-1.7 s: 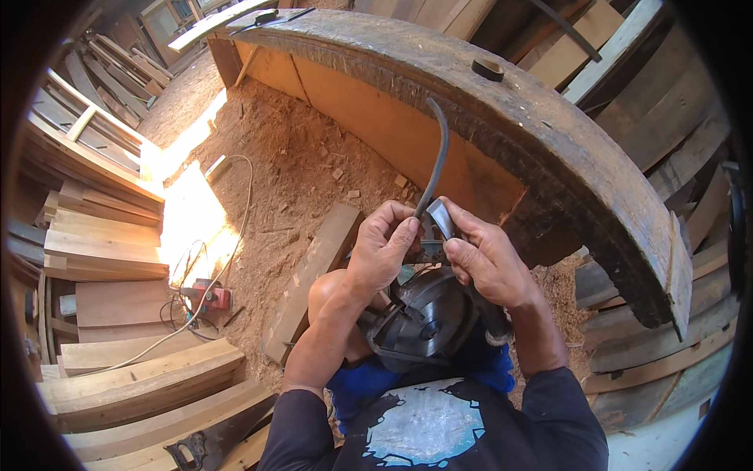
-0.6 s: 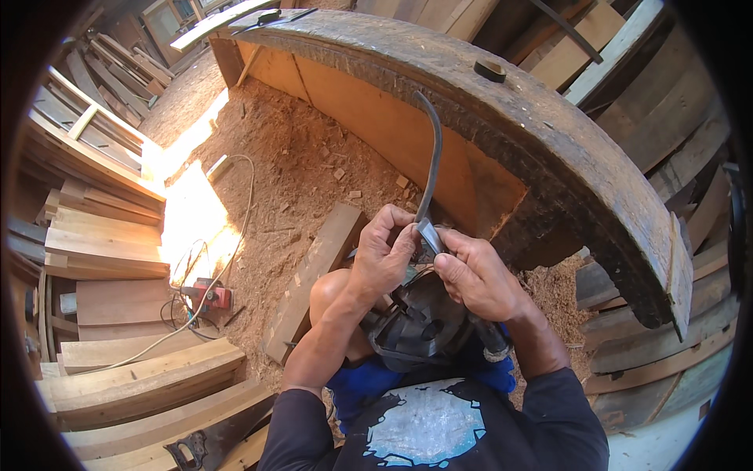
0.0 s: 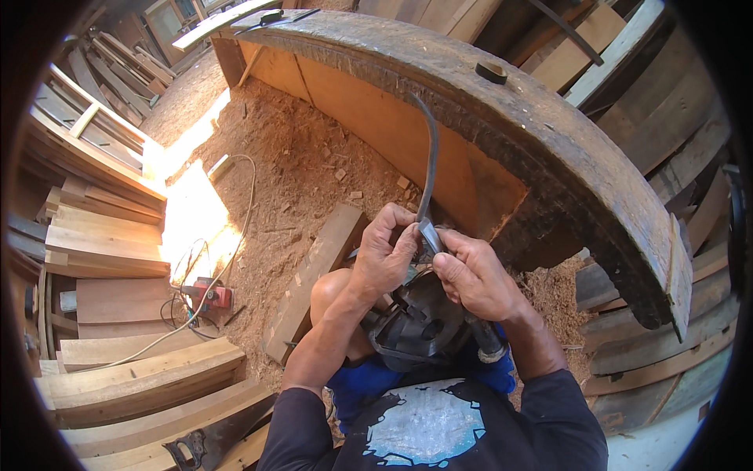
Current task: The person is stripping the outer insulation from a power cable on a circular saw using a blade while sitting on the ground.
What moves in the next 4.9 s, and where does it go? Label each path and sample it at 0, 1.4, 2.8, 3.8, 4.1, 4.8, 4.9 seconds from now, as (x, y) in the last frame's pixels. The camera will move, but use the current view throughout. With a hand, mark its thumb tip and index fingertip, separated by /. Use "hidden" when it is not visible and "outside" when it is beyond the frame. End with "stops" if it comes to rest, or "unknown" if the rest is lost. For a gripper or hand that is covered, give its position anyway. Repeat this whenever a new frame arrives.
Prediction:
grey power cable: (432, 165) (434, 162) (426, 238) (444, 192) (438, 187) stops
steel chisel with dark handle: (459, 286) (462, 286) (463, 241) (520, 259) (511, 265) (452, 283) (451, 283)
left hand: (417, 229)/(417, 228) (422, 230)/(418, 227) (414, 243)/(423, 244) (409, 217)/(419, 225) (406, 217)/(412, 221) (409, 225)/(409, 225) (409, 226)/(409, 226)
right hand: (436, 259)/(421, 251) (441, 256)/(427, 249) (431, 233)/(429, 238) (520, 221)/(512, 213) (517, 243)/(516, 216) (442, 284)/(433, 242) (441, 284)/(433, 242)

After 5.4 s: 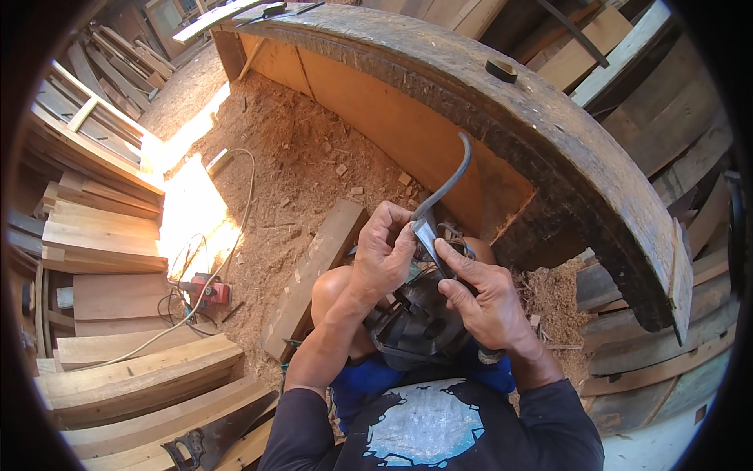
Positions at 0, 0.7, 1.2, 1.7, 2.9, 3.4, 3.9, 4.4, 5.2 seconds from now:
grey power cable: (448, 185) (452, 180) (450, 180) (452, 172) (458, 189) (447, 165) (434, 165) (431, 163) (449, 174)
steel chisel with dark handle: (455, 284) (457, 285) (457, 284) (499, 273) (474, 241) (478, 293) (465, 297) (464, 297) (501, 264)
left hand: (415, 226)/(414, 226) (417, 232)/(418, 228) (415, 230)/(417, 232) (426, 236)/(420, 232) (436, 243)/(446, 241) (435, 232)/(437, 229) (437, 234)/(434, 236) (435, 234)/(432, 235) (439, 241)/(429, 240)
right hand: (445, 289)/(439, 247) (448, 286)/(443, 244) (451, 285)/(443, 244) (464, 262)/(469, 246) (458, 205)/(452, 207) (468, 271)/(449, 260) (455, 277)/(445, 282) (452, 276)/(443, 280) (468, 256)/(477, 251)

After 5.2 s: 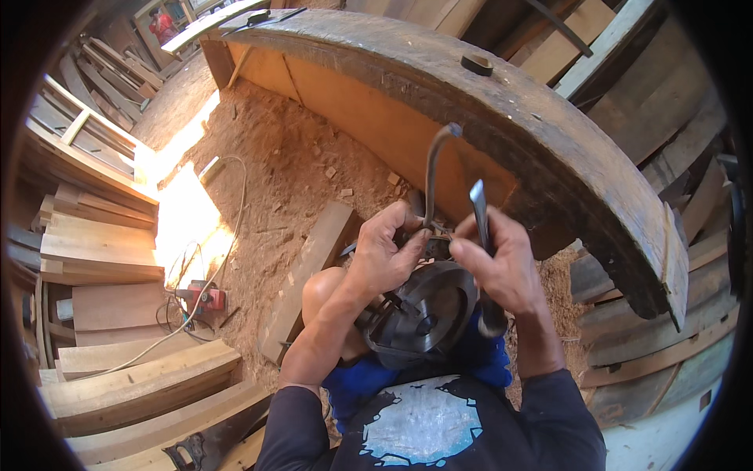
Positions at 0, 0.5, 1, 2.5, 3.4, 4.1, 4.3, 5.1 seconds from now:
grey power cable: (431, 171) (430, 172) (438, 192) (442, 184) (448, 174) (444, 172) (443, 172) (467, 186)
steel chisel with dark handle: (485, 257) (462, 213) (460, 211) (482, 224) (449, 298) (444, 299) (445, 297) (529, 289)
left hand: (423, 237)/(413, 236) (430, 238)/(422, 235) (421, 231)/(432, 233) (415, 225)/(418, 227) (418, 234)/(417, 230) (416, 237)/(415, 227) (416, 239)/(415, 228) (411, 227)/(413, 225)
right hand: (450, 250)/(460, 245) (431, 198)/(444, 208) (433, 199)/(439, 201) (440, 203)/(453, 217) (429, 268)/(421, 231) (425, 262)/(408, 240) (426, 260)/(409, 244) (523, 291)/(525, 278)

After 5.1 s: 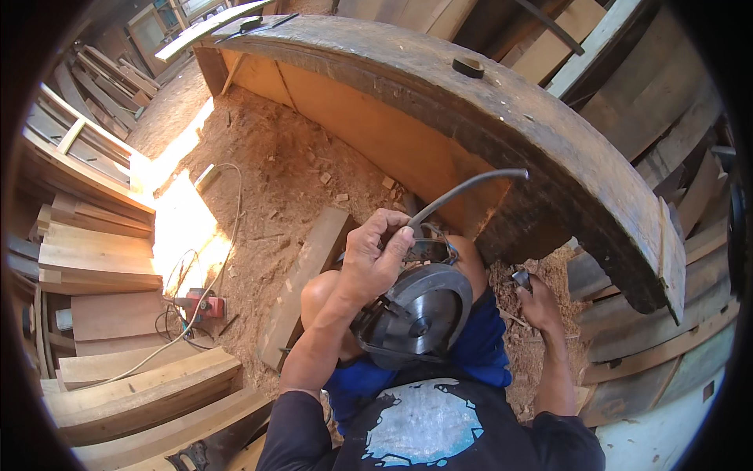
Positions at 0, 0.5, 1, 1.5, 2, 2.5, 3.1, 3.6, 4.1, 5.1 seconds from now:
grey power cable: (460, 188) (464, 209) (404, 236) (403, 219) (396, 231) (415, 230) (406, 236) (409, 225) (404, 228) (386, 184)
steel chisel with dark handle: (526, 288) (509, 342) (509, 342) (509, 342) (509, 342) (509, 342) (509, 342) (509, 342) (509, 342) (524, 337)
left hand: (406, 230)/(407, 228) (403, 237)/(407, 240) (394, 246)/(405, 248) (394, 230)/(404, 232) (386, 234)/(400, 237) (409, 237)/(411, 236) (398, 242)/(407, 251) (400, 232)/(407, 241) (394, 236)/(403, 246) (375, 221)/(386, 223)
right hand: (520, 290)/(521, 277) (450, 257)/(434, 241) (409, 229)/(402, 235) (409, 230)/(402, 212) (403, 231)/(395, 218) (423, 228)/(423, 221) (409, 222)/(408, 247) (421, 224)/(416, 208) (410, 229)/(399, 227) (497, 322)/(504, 309)

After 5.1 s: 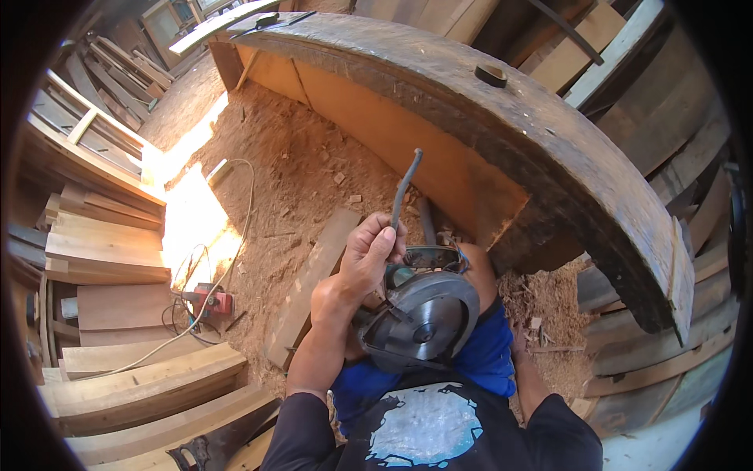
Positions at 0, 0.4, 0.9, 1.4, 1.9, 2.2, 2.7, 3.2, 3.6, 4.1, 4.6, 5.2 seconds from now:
grey power cable: (401, 191) (404, 191) (424, 198) (427, 196) (431, 201) (429, 201) (438, 204) (435, 236) (415, 245) (420, 210) (436, 202) (441, 193)
steel chisel with dark handle: (532, 347) (538, 346) (449, 295) (436, 298) (441, 301) (442, 302) (449, 303) (466, 258) (449, 264) (457, 255) (455, 309) (451, 309)
left hand: (389, 228)/(401, 231) (385, 229)/(398, 235) (400, 238)/(408, 242) (398, 240)/(410, 239) (401, 242)/(412, 246) (401, 243)/(412, 246) (402, 239)/(416, 244) (418, 252)/(421, 267) (408, 256)/(417, 271) (405, 242)/(414, 248) (412, 246)/(419, 247) (414, 252)/(418, 245)
right hand: (504, 330)/(512, 317) (533, 328)/(545, 305) (446, 286)/(439, 241) (427, 292)/(421, 250) (432, 292)/(426, 253) (434, 290)/(427, 250) (441, 287)/(431, 248) (434, 216)/(443, 232) (405, 220)/(424, 239) (436, 213)/(431, 219) (435, 283)/(430, 291) (432, 281)/(434, 294)

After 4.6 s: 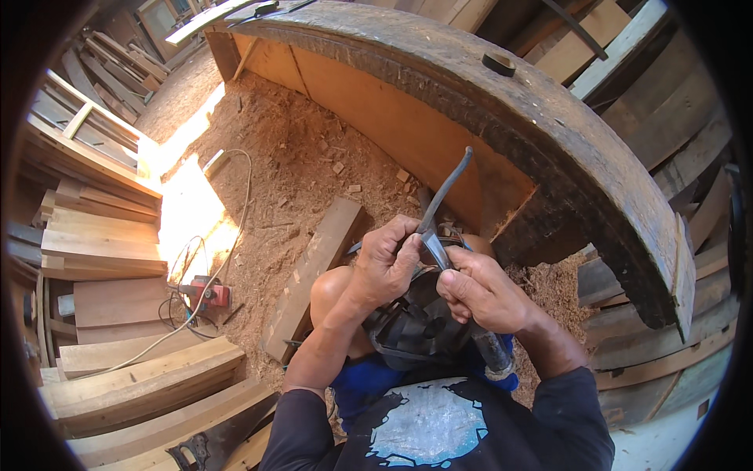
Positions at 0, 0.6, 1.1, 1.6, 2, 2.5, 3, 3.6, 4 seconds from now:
grey power cable: (442, 191) (448, 182) (446, 181) (444, 177) (435, 180) (421, 171) (433, 171) (418, 201) (446, 185)
steel chisel with dark handle: (465, 301) (460, 301) (459, 302) (459, 301) (459, 301) (471, 300) (476, 230) (464, 244) (479, 247)
right hand: (442, 274)/(436, 282) (440, 273)/(440, 285) (441, 267)/(434, 275) (440, 267)/(432, 278) (440, 263)/(429, 277) (450, 262)/(437, 273) (432, 203)/(448, 217) (422, 205)/(439, 225) (442, 202)/(443, 212)

